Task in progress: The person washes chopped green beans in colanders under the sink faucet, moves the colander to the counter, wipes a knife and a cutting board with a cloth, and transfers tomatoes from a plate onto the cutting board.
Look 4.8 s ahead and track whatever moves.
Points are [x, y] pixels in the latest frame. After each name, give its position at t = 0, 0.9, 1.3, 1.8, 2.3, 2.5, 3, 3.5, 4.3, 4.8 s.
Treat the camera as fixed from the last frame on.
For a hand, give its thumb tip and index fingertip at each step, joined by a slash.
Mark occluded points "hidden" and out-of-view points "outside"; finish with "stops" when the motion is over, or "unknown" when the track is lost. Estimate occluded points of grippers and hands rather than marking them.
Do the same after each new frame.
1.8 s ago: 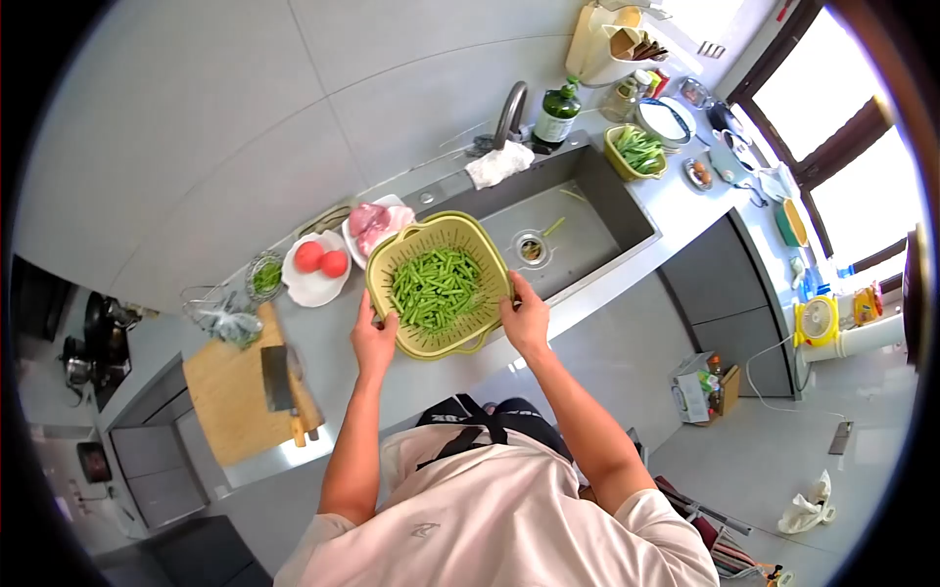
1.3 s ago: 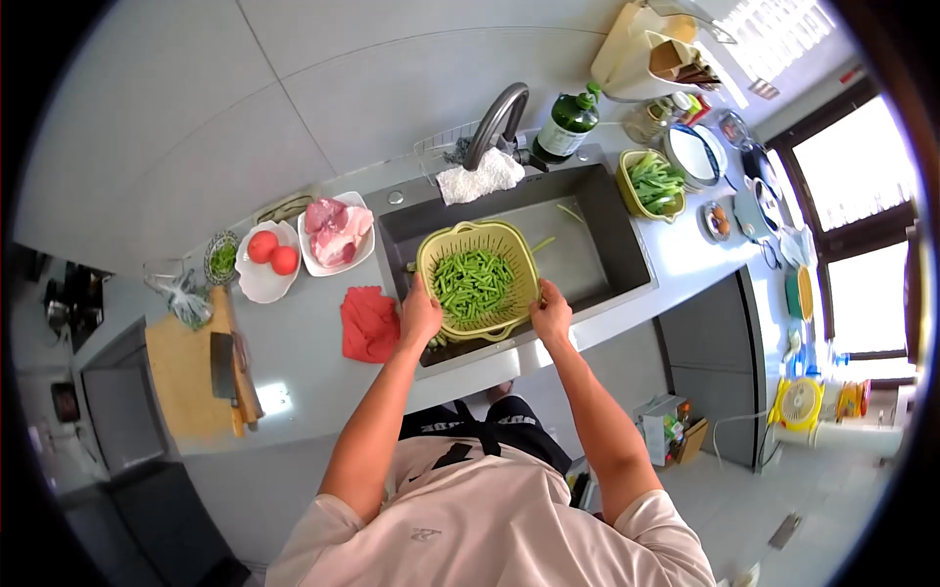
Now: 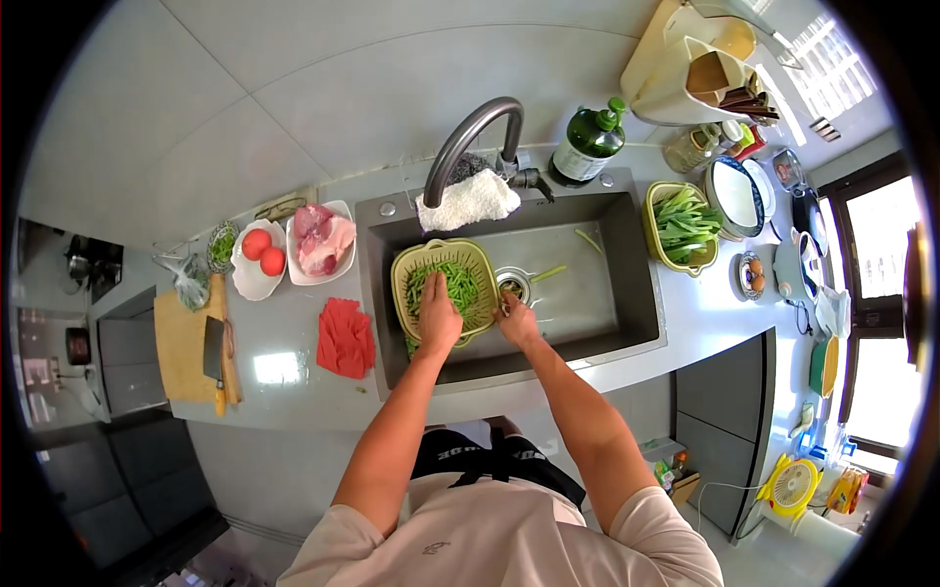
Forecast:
left hand: [444, 300]/[438, 271] [526, 230]/[525, 189] [525, 220]/[515, 180] [525, 221]/[519, 181] [478, 293]/[474, 258] [437, 315]/[429, 283] [411, 325]/[393, 299] [409, 313]/[399, 294] [429, 303]/[410, 288] [425, 300]/[419, 280]
right hand: [493, 307]/[503, 289] [557, 218]/[552, 196] [562, 215]/[558, 194] [564, 216]/[560, 195] [517, 275]/[512, 257] [487, 293]/[483, 282] [497, 313]/[501, 295] [491, 315]/[497, 299] [449, 299]/[465, 266] [454, 304]/[453, 270]

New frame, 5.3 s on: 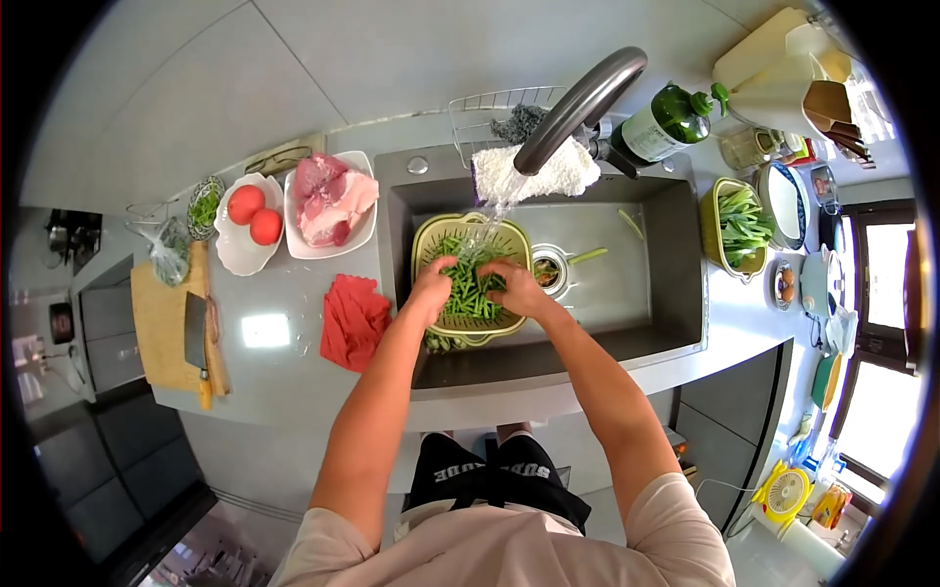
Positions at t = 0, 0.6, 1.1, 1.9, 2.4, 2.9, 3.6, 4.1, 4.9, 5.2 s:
pale yellow perforated colander: [472, 276] [472, 276] [472, 276] [472, 276] [472, 276] [486, 272] [494, 270] [495, 262] [494, 280] [501, 290]
chopped green beans: [470, 285] [469, 289] [471, 281] [466, 278] [471, 278] [492, 271] [497, 262] [492, 266] [486, 328] [486, 328]
left hand: [445, 284]/[455, 260] [454, 294]/[463, 271] [458, 287]/[451, 260] [450, 300]/[454, 277] [430, 300]/[420, 270] [427, 300]/[424, 272] [431, 265]/[413, 239] [428, 263]/[422, 260] [428, 307]/[425, 304] [430, 324]/[430, 318]
right hand: [488, 300]/[482, 267] [487, 296]/[477, 272] [482, 288]/[482, 250] [474, 297]/[472, 263] [525, 288]/[531, 271] [540, 275]/[547, 270] [549, 291]/[559, 292] [553, 277]/[564, 277] [559, 304]/[559, 295] [566, 313]/[567, 303]

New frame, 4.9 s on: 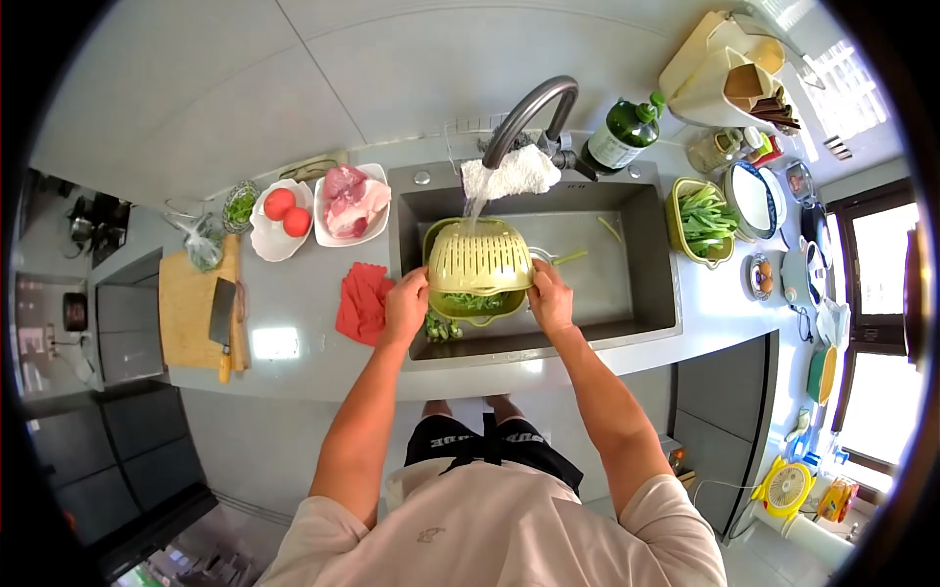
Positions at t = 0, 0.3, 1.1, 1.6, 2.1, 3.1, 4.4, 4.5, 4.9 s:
pale yellow perforated colander: [479, 260] [483, 263] [486, 265] [483, 265] [483, 278] [477, 273] [472, 270] [473, 269] [467, 276]
left hand: [427, 284]/[425, 280] [428, 294]/[428, 288] [426, 294]/[443, 264] [430, 290]/[426, 257] [428, 291]/[420, 276] [420, 295]/[415, 276] [402, 288]/[404, 282] [404, 285]/[403, 279] [415, 282]/[407, 277]
right hand: [534, 283]/[533, 275] [539, 288]/[539, 279] [546, 291]/[544, 273] [545, 273]/[541, 249] [541, 252]/[543, 251] [530, 277]/[531, 259] [533, 284]/[539, 289] [533, 284]/[539, 289] [527, 274]/[529, 261]

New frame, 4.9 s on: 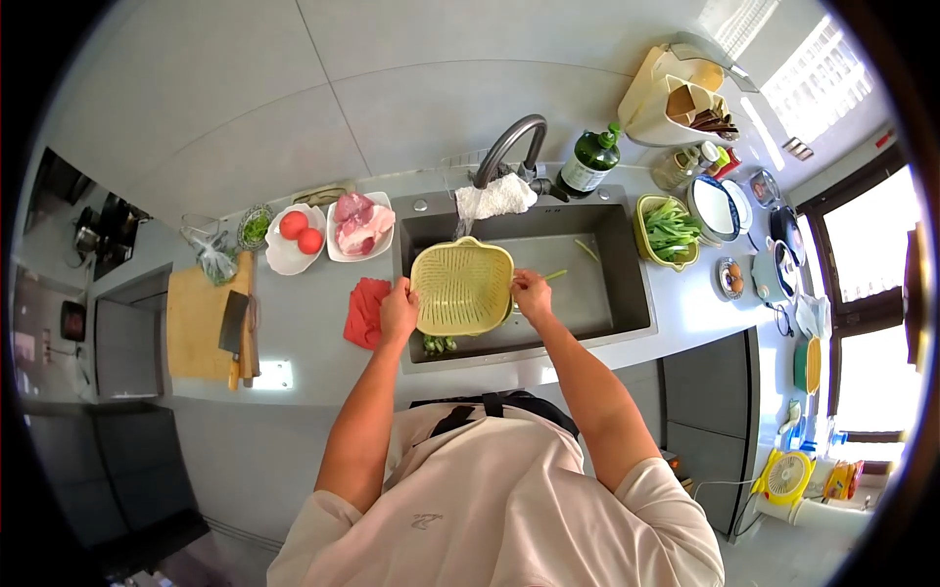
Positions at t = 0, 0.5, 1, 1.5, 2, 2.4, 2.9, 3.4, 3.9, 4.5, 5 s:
pale yellow perforated colander: [461, 286] [477, 289] [539, 284] [557, 281] stops
left hand: [416, 291]/[409, 287] [433, 306]/[429, 294] [494, 298]/[491, 282] [529, 302]/[526, 284] [461, 306]/[454, 284] [463, 297]/[454, 281] [457, 275]/[450, 273] [454, 265]/[448, 258] [453, 293]/[449, 274] [460, 308]/[454, 268] [456, 298]/[458, 276]
right hand: [512, 283]/[514, 273] [523, 280]/[523, 265] [584, 282]/[587, 270] [597, 280]/[597, 270] [502, 299]/[498, 281] [471, 293]/[474, 271] [466, 281]/[471, 271] [466, 268]/[480, 257] [482, 291]/[475, 269] [474, 309]/[479, 272] [474, 296]/[474, 272]

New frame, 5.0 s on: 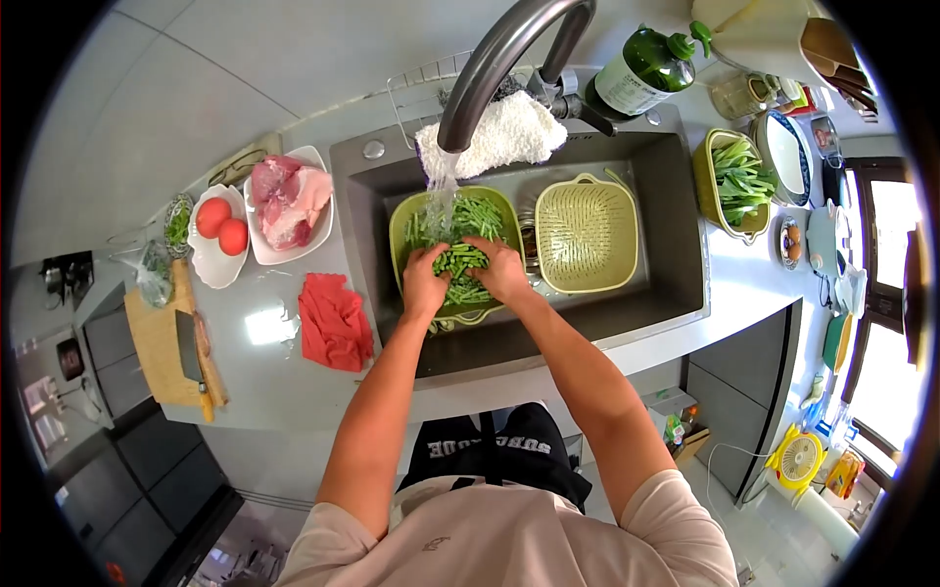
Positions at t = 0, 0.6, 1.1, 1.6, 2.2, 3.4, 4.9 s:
chopped green beans: [461, 258] [535, 237] [577, 234] stops
left hand: [445, 274]/[444, 244] [524, 252]/[531, 219] [558, 254]/[564, 213] [454, 298]/[442, 238] [446, 259]/[439, 216] [450, 272]/[452, 249] [435, 249]/[437, 213]
right hand: [470, 271]/[467, 238] [553, 260]/[560, 221] [605, 258]/[605, 230] [477, 286]/[474, 232] [465, 257]/[466, 202] [473, 271]/[464, 246] [475, 245]/[473, 209]

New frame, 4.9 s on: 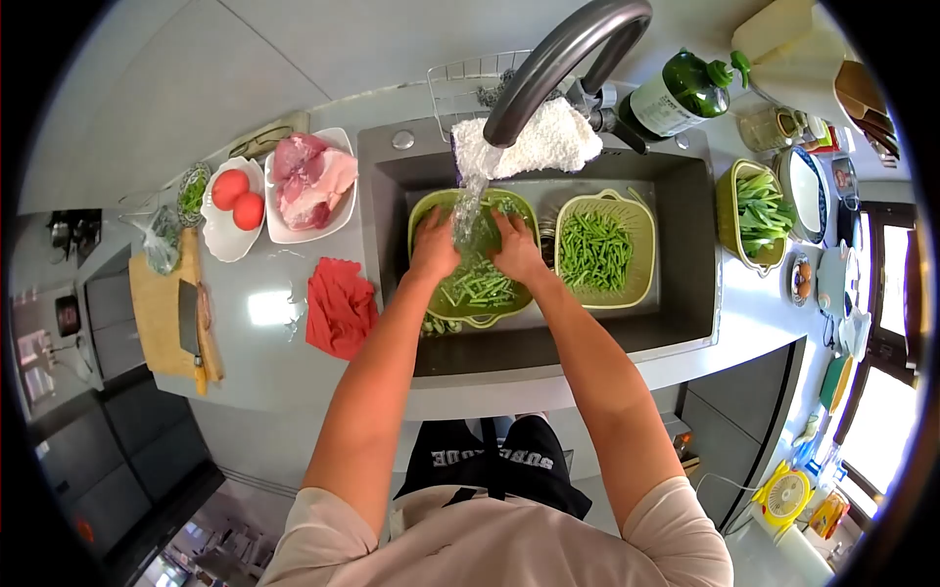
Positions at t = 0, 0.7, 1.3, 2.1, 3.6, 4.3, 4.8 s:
left hand: [452, 248]/[458, 212] [471, 277]/[476, 240] [472, 297]/[475, 280] [598, 283]/[606, 246] [486, 307]/[484, 287] [482, 276]/[478, 267] [595, 261]/[588, 245]
right hand: [494, 248]/[495, 212] [482, 271]/[480, 230] [489, 288]/[487, 274] [615, 278]/[621, 252] [502, 309]/[492, 288] [503, 269]/[505, 260] [624, 262]/[627, 245]

